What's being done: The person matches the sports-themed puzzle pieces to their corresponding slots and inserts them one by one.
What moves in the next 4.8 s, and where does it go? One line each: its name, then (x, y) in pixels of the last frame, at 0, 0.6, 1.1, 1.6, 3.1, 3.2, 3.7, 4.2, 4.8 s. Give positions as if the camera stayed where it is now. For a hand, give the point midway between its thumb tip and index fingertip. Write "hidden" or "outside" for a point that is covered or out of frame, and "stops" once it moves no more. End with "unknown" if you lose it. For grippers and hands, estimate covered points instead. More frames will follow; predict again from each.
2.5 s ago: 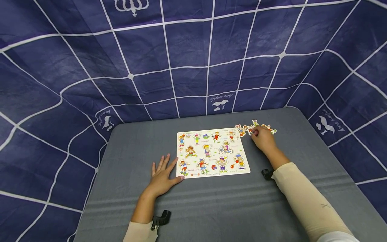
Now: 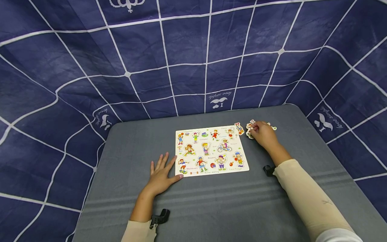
skateboarder puzzle piece: (250, 130) (248, 132) (243, 135) (236, 140) (201, 157) (199, 158) (191, 162) (184, 165) (183, 166)
right hand: (253, 130) (250, 130) (244, 133) (235, 139) (199, 156) (197, 157) (188, 161) (182, 164) (179, 166)

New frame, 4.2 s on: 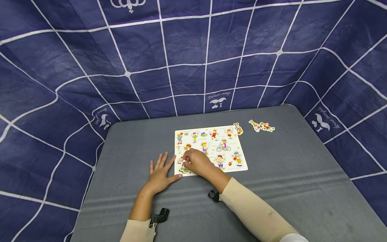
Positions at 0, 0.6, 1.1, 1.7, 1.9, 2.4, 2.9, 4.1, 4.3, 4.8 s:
right hand: (181, 164) (178, 166) (179, 166) (185, 161) (190, 158) (201, 153) (213, 147) (237, 134) (238, 132) (237, 129)

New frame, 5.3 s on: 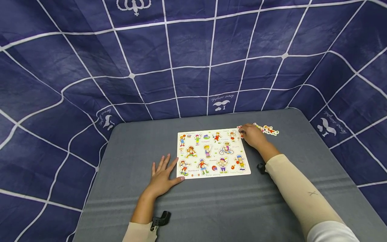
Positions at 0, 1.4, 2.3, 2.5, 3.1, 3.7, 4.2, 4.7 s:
basketball player puzzle piece: (241, 130) (245, 132) (232, 130) (230, 129) (218, 131) (206, 133) (197, 136) (190, 137)
right hand: (240, 132) (246, 133) (233, 132) (229, 132) (218, 134) (204, 136) (194, 138) (186, 139)

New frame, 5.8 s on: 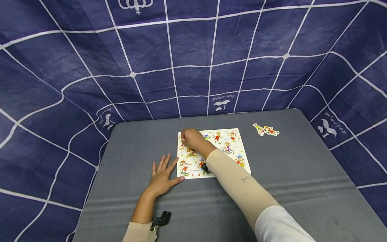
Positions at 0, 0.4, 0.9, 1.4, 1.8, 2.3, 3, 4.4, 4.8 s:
right hand: (180, 141) (180, 141) (180, 141) (185, 137) (195, 132) (206, 131) (227, 129) (259, 128) (261, 128)

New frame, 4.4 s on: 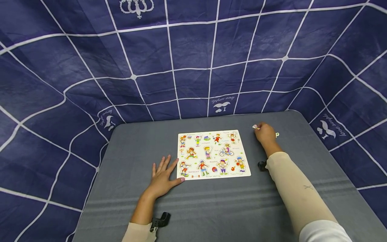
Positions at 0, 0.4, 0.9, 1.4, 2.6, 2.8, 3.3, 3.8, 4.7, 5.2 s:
child in yellow-green puzzle piece: (258, 128) (257, 128) (256, 128) (255, 129) (247, 127) (244, 126) (237, 125) (226, 127) (210, 132) (203, 135)
right hand: (259, 129) (261, 130) (260, 129) (258, 128) (249, 126) (246, 125) (237, 124) (226, 127) (209, 132) (202, 136)

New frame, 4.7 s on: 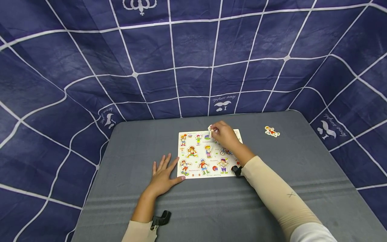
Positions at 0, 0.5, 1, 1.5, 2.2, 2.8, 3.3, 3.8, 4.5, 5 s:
child in yellow-green puzzle piece: (211, 131) (204, 134) (200, 137) stops
right hand: (210, 131) (203, 135) (198, 139) (197, 140) (196, 141) (199, 138) (207, 137) (220, 136) (234, 137) (244, 136)

